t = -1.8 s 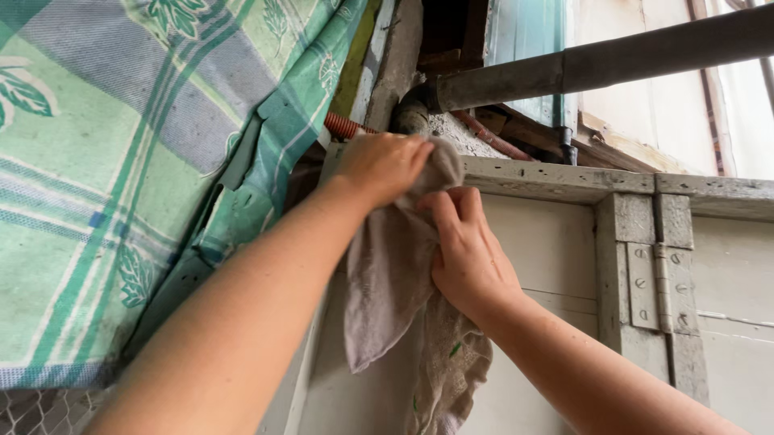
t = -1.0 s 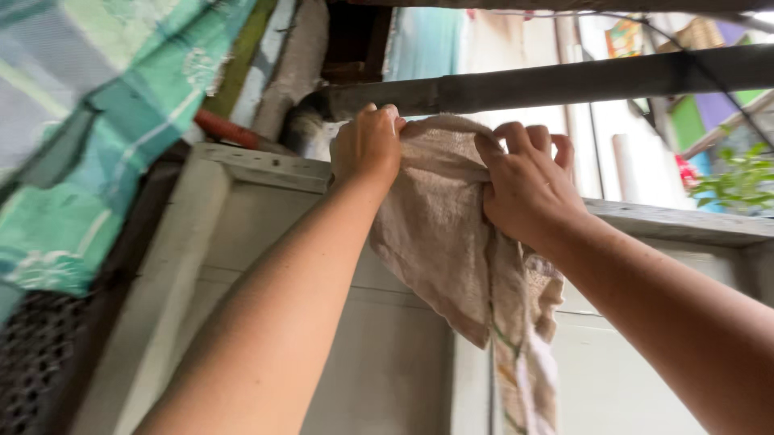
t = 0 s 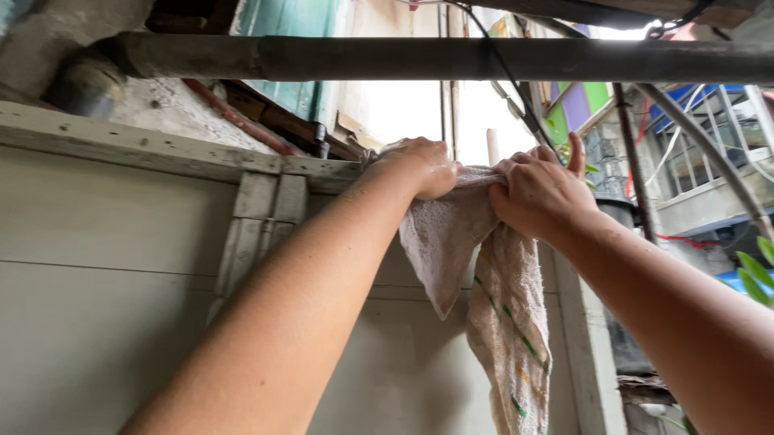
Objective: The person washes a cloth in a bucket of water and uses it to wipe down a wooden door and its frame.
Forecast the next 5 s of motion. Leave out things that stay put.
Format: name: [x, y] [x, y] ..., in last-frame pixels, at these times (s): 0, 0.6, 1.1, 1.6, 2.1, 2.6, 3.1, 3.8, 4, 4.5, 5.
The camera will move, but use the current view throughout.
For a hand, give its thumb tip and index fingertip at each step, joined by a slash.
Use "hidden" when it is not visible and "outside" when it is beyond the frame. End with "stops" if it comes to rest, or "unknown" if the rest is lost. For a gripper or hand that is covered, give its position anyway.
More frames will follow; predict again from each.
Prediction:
grey cloth with green and yellow dashes: [484, 260] [578, 287] [546, 264] [357, 257] [254, 251] [134, 245] outside outside outside outside outside
left hand: [460, 163]/[437, 160] [550, 193]/[540, 184] [496, 178]/[493, 179] [314, 167]/[311, 169] [211, 137]/[212, 151] [69, 109]/[70, 124] outside outside outside outside outside
right hand: [502, 182]/[506, 179] [574, 227]/[579, 218] [527, 196]/[521, 181] [364, 175]/[361, 176] [237, 152]/[250, 159] [97, 129]/[127, 122] outside unknown

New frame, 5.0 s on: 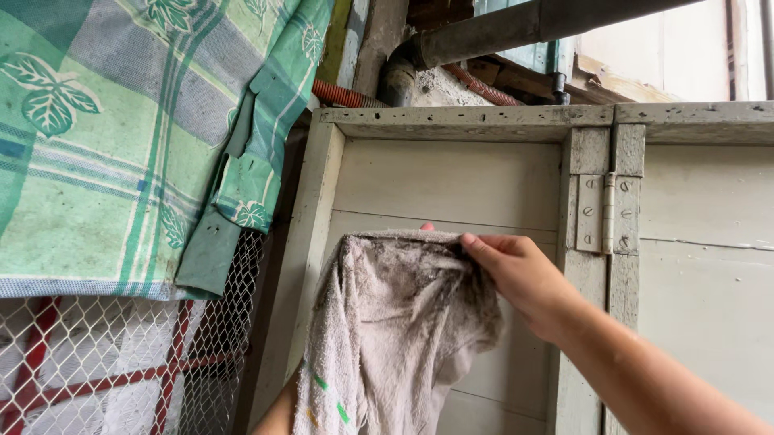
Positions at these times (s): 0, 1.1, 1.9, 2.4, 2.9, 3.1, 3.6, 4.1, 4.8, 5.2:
grey cloth with green and yellow dashes: [393, 320] [420, 295] [444, 279] [350, 93] [379, 161] [376, 167] [539, 159] [500, 163] [374, 158] [510, 162]
left hand: [390, 240]/[411, 241] [415, 176]/[413, 180] [431, 249]/[428, 242] [380, 12]/outside [424, 80]/[405, 96] [417, 80]/[401, 97] [605, 77]/[580, 76] [541, 86]/[528, 77] [418, 71]/[401, 88] [576, 60]/[541, 76]
right hand: [465, 236]/[449, 253] [513, 203]/[486, 208] [480, 158]/[459, 163] [432, 87]/[443, 68] [440, 90]/[458, 45] [477, 88]/[491, 57] [603, 31]/[616, 7] [492, 58]/[493, 58] [559, 43]/[579, 42] [716, 67]/[725, 83]

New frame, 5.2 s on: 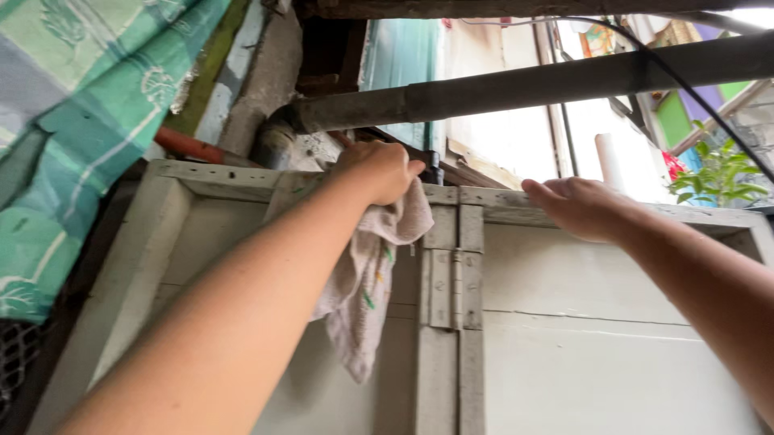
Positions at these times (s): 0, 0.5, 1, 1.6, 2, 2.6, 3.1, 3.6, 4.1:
grey cloth with green and yellow dashes: [369, 254] [516, 265] [552, 262] [759, 273] outside [713, 270] [562, 279] [476, 258] [346, 248]
left hand: [422, 163]/[396, 171] [586, 179]/[548, 197] [631, 176]/[577, 209] outside outside [751, 191]/[705, 202] [586, 194]/[561, 202] [453, 184]/[449, 185] [347, 166]/[346, 174]
right hand: [528, 183]/[536, 194] [678, 180]/[664, 180] outside outside outside outside [623, 210]/[621, 169] [463, 167]/[460, 157] [341, 151]/[348, 150]

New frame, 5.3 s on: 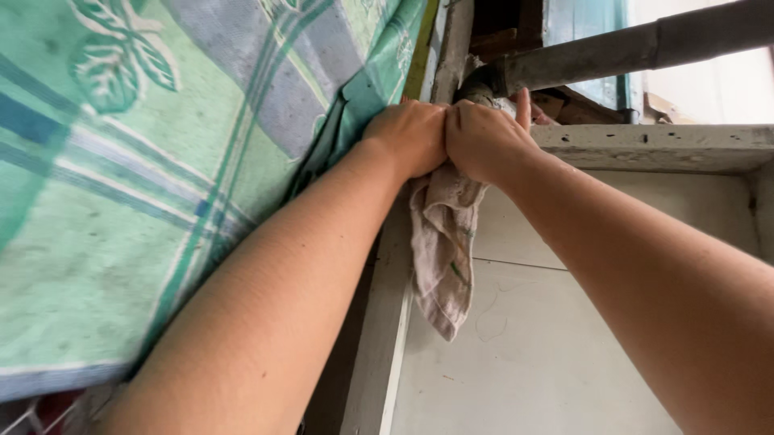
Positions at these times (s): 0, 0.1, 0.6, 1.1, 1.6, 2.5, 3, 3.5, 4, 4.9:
grey cloth with green and yellow dashes: [443, 230] [435, 232] [352, 221] outside outside outside outside hidden hidden hidden
left hand: [444, 129]/[441, 129] [430, 134]/[428, 137] [357, 99]/[344, 117] [399, 295]/[442, 316] [488, 345]/[631, 388] outside outside unknown
right hand: [455, 123]/[457, 124] [446, 128]/[447, 117] [512, 222]/[486, 193] [590, 355]/[477, 361] outside outside outside unknown

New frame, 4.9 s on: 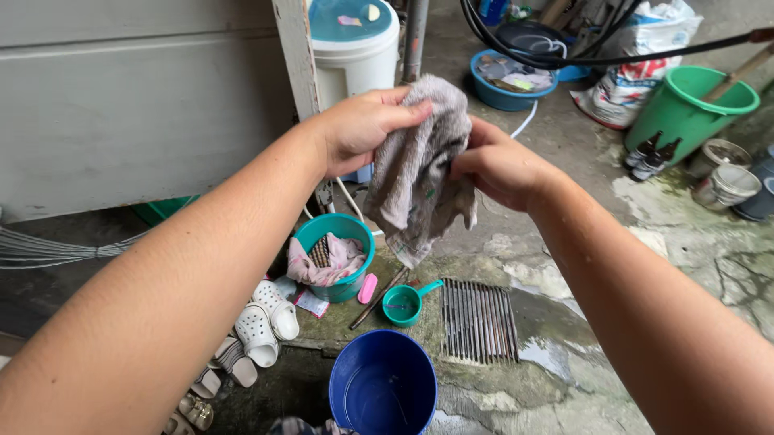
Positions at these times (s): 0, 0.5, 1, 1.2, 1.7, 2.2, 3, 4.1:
grey cloth with green and yellow dashes: [421, 167] [384, 221] [333, 294] [337, 305] [343, 296] [343, 296] [340, 296] [321, 282]
left hand: [430, 106]/[448, 105] [378, 180]/[395, 181] [333, 276]/[337, 274] [334, 298]/[334, 286] [335, 298]/[333, 285] [335, 316]/[334, 309] [354, 321]/[357, 324] [343, 304]/[341, 306]
right hand: [452, 170]/[428, 126] [427, 221]/[416, 196] [374, 297]/[373, 293] [359, 306]/[363, 290] [366, 290]/[370, 284] [355, 308]/[359, 310] [369, 302]/[363, 314] [340, 306]/[331, 306]

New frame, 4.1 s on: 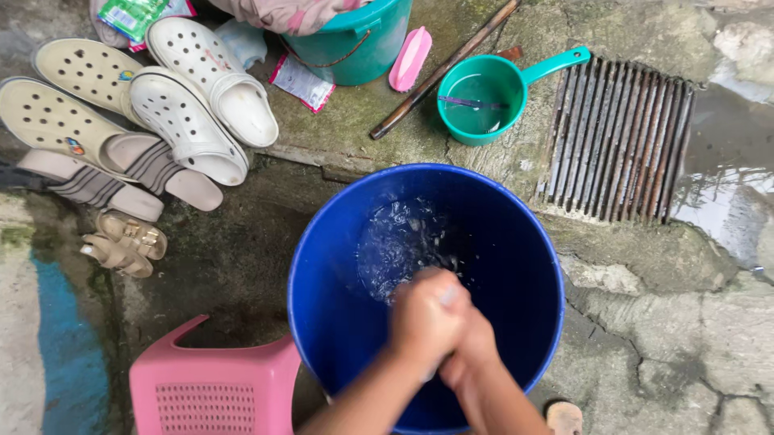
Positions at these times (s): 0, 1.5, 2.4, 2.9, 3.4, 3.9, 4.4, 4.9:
grey cloth with green and yellow dashes: [447, 308] [476, 305] [416, 211] [482, 292] [490, 377] [463, 282] [435, 238] [479, 260]
left hand: [459, 289]/[453, 291] [447, 314]/[448, 283] [427, 237]/[429, 230] [519, 367]/[512, 353] [477, 321]/[470, 316] [394, 254]/[402, 238] [409, 285]/[420, 280] [465, 291]/[464, 291]
right hand: [444, 279]/[422, 280] [442, 300]/[437, 290] [468, 255]/[477, 265] [481, 250]/[463, 267] [475, 303]/[463, 316] [456, 296]/[480, 297] [502, 275]/[508, 278] [493, 281]/[460, 285]

